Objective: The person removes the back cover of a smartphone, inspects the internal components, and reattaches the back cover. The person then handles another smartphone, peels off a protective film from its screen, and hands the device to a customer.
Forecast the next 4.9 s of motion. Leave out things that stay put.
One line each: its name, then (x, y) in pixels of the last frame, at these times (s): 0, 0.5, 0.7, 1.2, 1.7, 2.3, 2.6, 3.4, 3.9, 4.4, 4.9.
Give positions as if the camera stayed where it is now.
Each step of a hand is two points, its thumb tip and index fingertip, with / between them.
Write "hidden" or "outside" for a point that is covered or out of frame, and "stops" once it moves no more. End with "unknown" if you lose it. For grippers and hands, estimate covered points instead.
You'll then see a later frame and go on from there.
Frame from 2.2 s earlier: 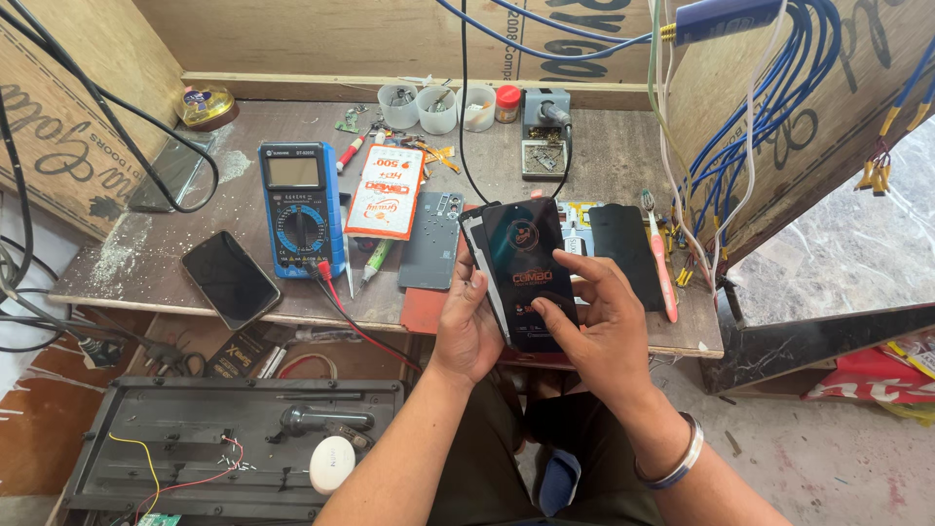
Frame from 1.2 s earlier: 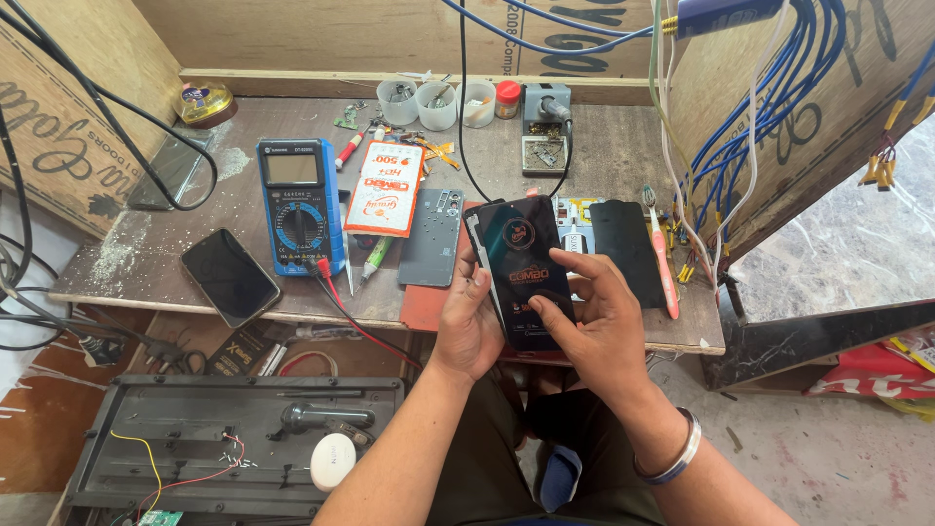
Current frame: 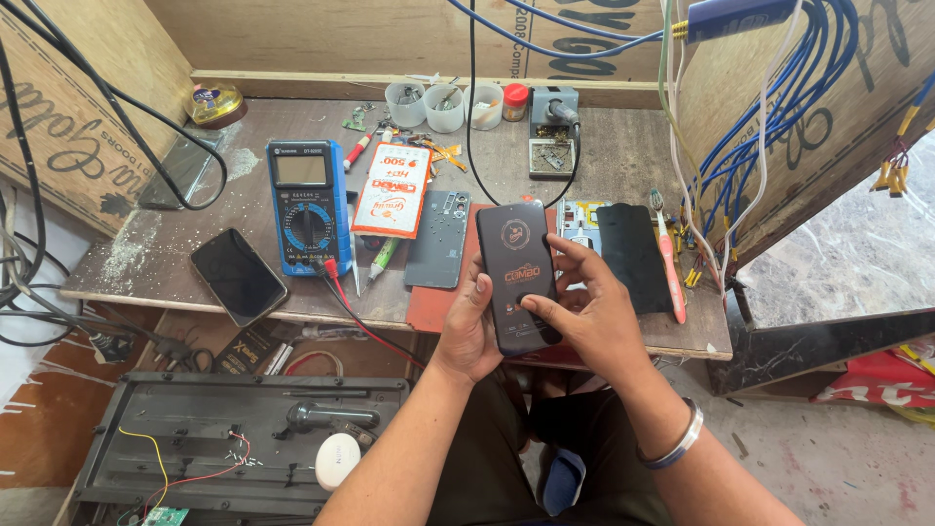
smartphone body with exposed internals: (519, 278) (517, 278) (517, 278) (538, 268) (525, 285) (501, 275) (504, 275) (506, 273) (510, 274) (499, 276) (507, 268)
replacement screen with Combo-printed film: (520, 278) (517, 277) (517, 277) (543, 268) hidden hidden hidden hidden hidden hidden hidden
left hand: (480, 273)/(506, 250) (484, 274)/(508, 249) (487, 277)/(505, 251) (531, 272)/(524, 241) (505, 274)/(540, 256) (476, 255)/(519, 245) (462, 260)/(519, 242) (461, 266)/(525, 241) (471, 276)/(530, 244) (466, 291)/(506, 243) (457, 260)/(522, 234)
right hand: (526, 306)/(550, 242) (523, 306)/(537, 247) (523, 305)/(527, 259) (541, 307)/(542, 265) (563, 295)/(531, 274) (575, 314)/(562, 309) (565, 326)/(556, 312) (563, 331)/(561, 322) (563, 331)/(564, 322) (559, 327)/(562, 317) (572, 321)/(563, 310)

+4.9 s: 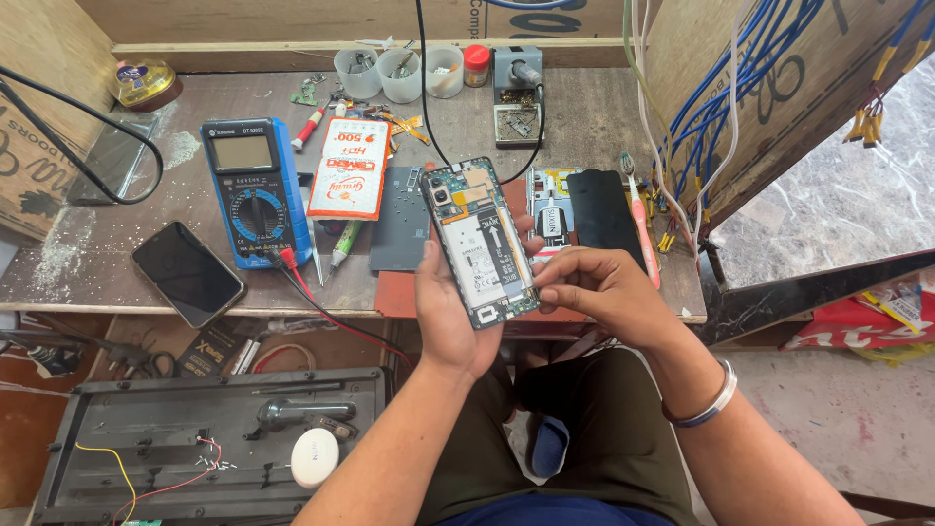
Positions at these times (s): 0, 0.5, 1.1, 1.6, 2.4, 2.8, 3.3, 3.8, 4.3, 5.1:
left hand: (426, 239)/(493, 208) (444, 251)/(503, 220) (451, 259)/(506, 225) (451, 263)/(503, 228) (451, 278)/(481, 230) (431, 250)/(486, 214) (441, 267)/(494, 234) (438, 253)/(491, 220) (448, 251)/(505, 222) (447, 252)/(503, 224)
right hand: (549, 293)/(539, 282) (549, 299)/(544, 292) (546, 300)/(543, 294) (540, 304)/(543, 297) (529, 301)/(542, 295) (546, 305)/(553, 283) (533, 320)/(533, 300) (559, 318)/(566, 292) (577, 288)/(578, 254) (577, 286)/(579, 264)

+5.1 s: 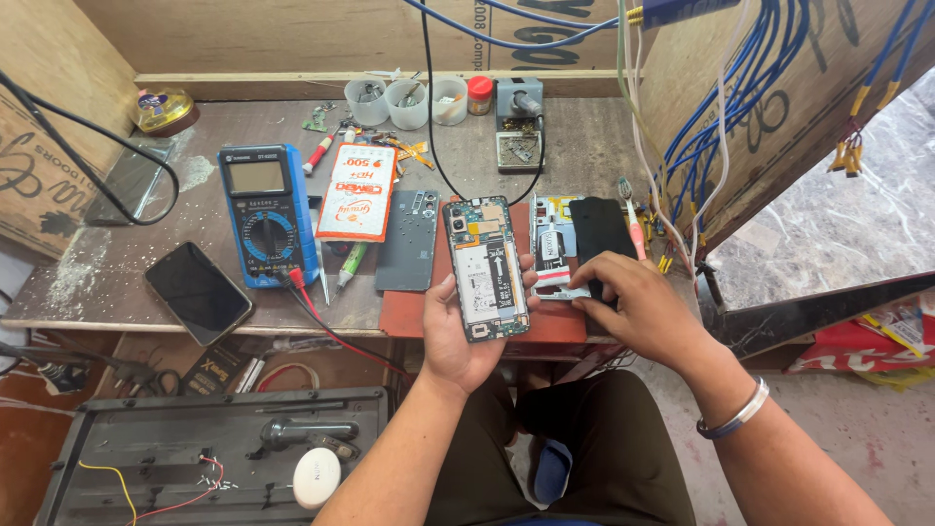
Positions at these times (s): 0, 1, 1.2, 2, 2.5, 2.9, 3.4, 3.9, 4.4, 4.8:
smartphone body with exposed internals: (486, 269) (478, 270) (479, 271) (484, 268) (492, 272) (500, 272) (501, 274) (500, 275) (505, 274) (514, 267)
silver phone mid-frame cover: (557, 247) (558, 234) (560, 222) (582, 206) (524, 268) (503, 271) (500, 273) (499, 274) (506, 273) (508, 267)
left hand: (450, 272)/(505, 246) (445, 275)/(495, 245) (445, 275)/(495, 244) (451, 271)/(501, 240) (462, 271)/(521, 253) (462, 271)/(520, 251) (460, 271)/(519, 248) (475, 277)/(522, 253) (485, 278)/(521, 259) (499, 286)/(496, 227)
right hand: (578, 307)/(580, 286) (565, 287)/(577, 276) (569, 284)/(573, 279) (612, 276)/(629, 263) (547, 352)/(537, 336) (535, 351)/(520, 330) (534, 352)/(516, 329) (535, 341)/(522, 312) (502, 306)/(509, 246) (516, 279)/(524, 246)

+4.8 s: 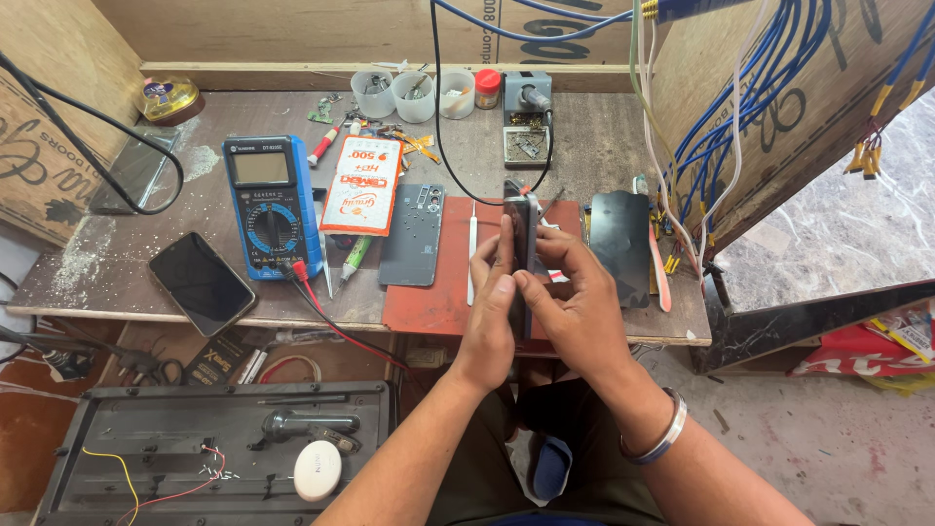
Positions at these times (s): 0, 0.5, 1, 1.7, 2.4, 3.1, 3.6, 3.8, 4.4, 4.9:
left hand: (503, 283)/(502, 223) (521, 298)/(498, 227) (519, 291)/(478, 227) (483, 236)/(507, 217) (489, 246)/(509, 221) (504, 219)/(514, 190) (508, 217)/(515, 199) (507, 223)/(510, 191) (494, 255)/(477, 210) (514, 263)/(518, 240)
right hand: (521, 276)/(529, 242) (534, 279)/(543, 247) (539, 277)/(544, 246) (546, 262)/(569, 211) (555, 263)/(568, 230) (555, 244)/(555, 224) (555, 244)/(555, 223) (555, 246)/(555, 224) (543, 254)/(544, 233) (541, 259)/(542, 236)

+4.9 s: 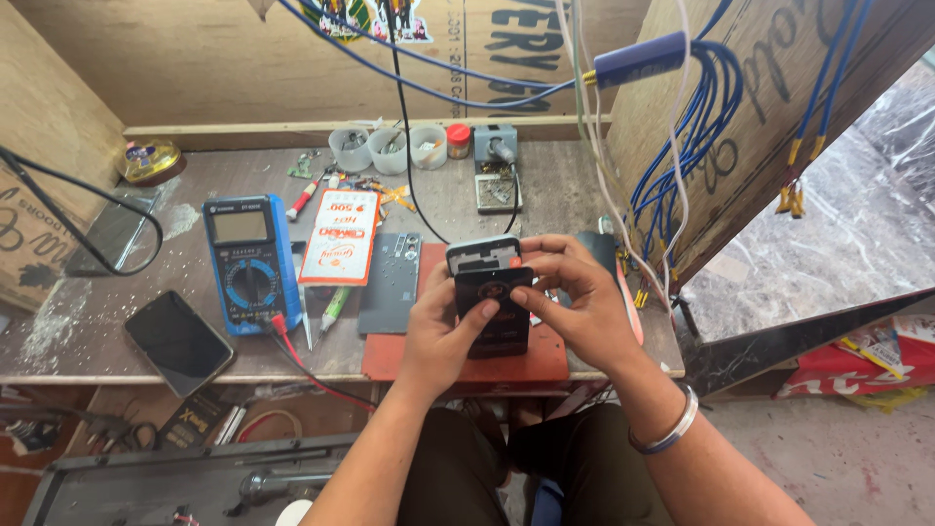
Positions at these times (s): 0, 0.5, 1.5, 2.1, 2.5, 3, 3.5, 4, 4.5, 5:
smartphone body with exposed internals: (488, 294) (483, 294) (475, 288) (471, 285) (466, 280) (466, 281) (462, 273) (468, 281) (461, 280) (483, 288)
replacement screen with Combo-printed film: (494, 311) (482, 308) (462, 298) (460, 295) (452, 293) (452, 293) (442, 286) (450, 292) (444, 288) (481, 288)
left hand: (493, 304)/(496, 281) (472, 289)/(484, 275) (436, 277)/(447, 264) (435, 281)/(439, 252) (420, 273)/(429, 257) (419, 273)/(429, 259) (402, 266)/(421, 243) (410, 276)/(420, 249) (405, 268)/(414, 249) (448, 261)/(459, 233)
right hand: (519, 298)/(518, 276) (511, 277)/(512, 240) (501, 307)/(505, 287) (498, 295)/(506, 284) (517, 309)/(514, 299) (507, 315)/(516, 312) (520, 317)/(506, 328) (507, 334)/(500, 327) (518, 327)/(505, 319) (515, 288)/(498, 299)

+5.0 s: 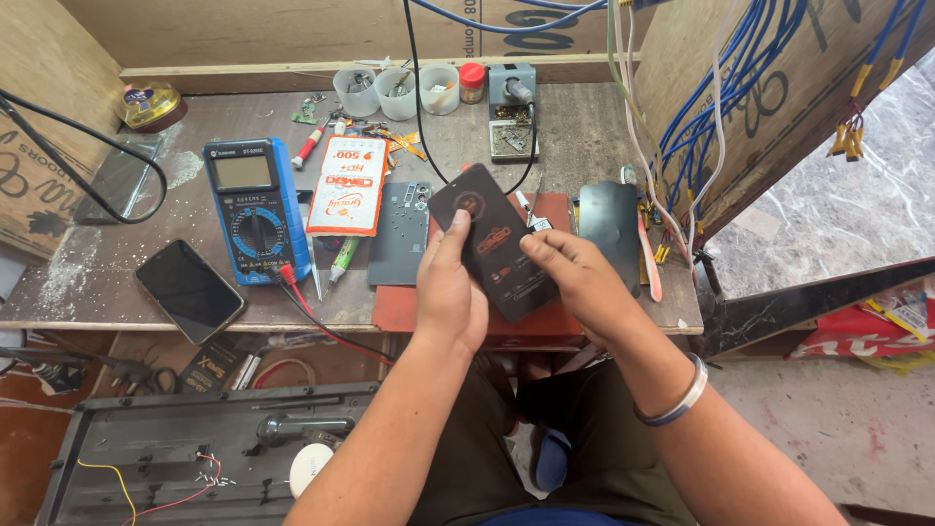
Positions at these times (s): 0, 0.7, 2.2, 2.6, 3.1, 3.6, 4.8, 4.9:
smartphone body with exposed internals: (495, 243) (517, 248) stops
replacement screen with Combo-printed film: (494, 243) (547, 250) (539, 258) (530, 259) stops
left hand: (460, 213)/(472, 184) (504, 244)/(494, 202) (480, 213)/(479, 191) (475, 210)/(477, 188) (488, 216)/(488, 192) (480, 210)/(488, 197) (497, 253)/(506, 235) (497, 253)/(506, 234)
right hand: (528, 242)/(511, 254) (579, 250)/(544, 245) (569, 259)/(536, 236) (556, 260)/(532, 239) (565, 259)/(535, 239) (565, 261)/(537, 245) stops

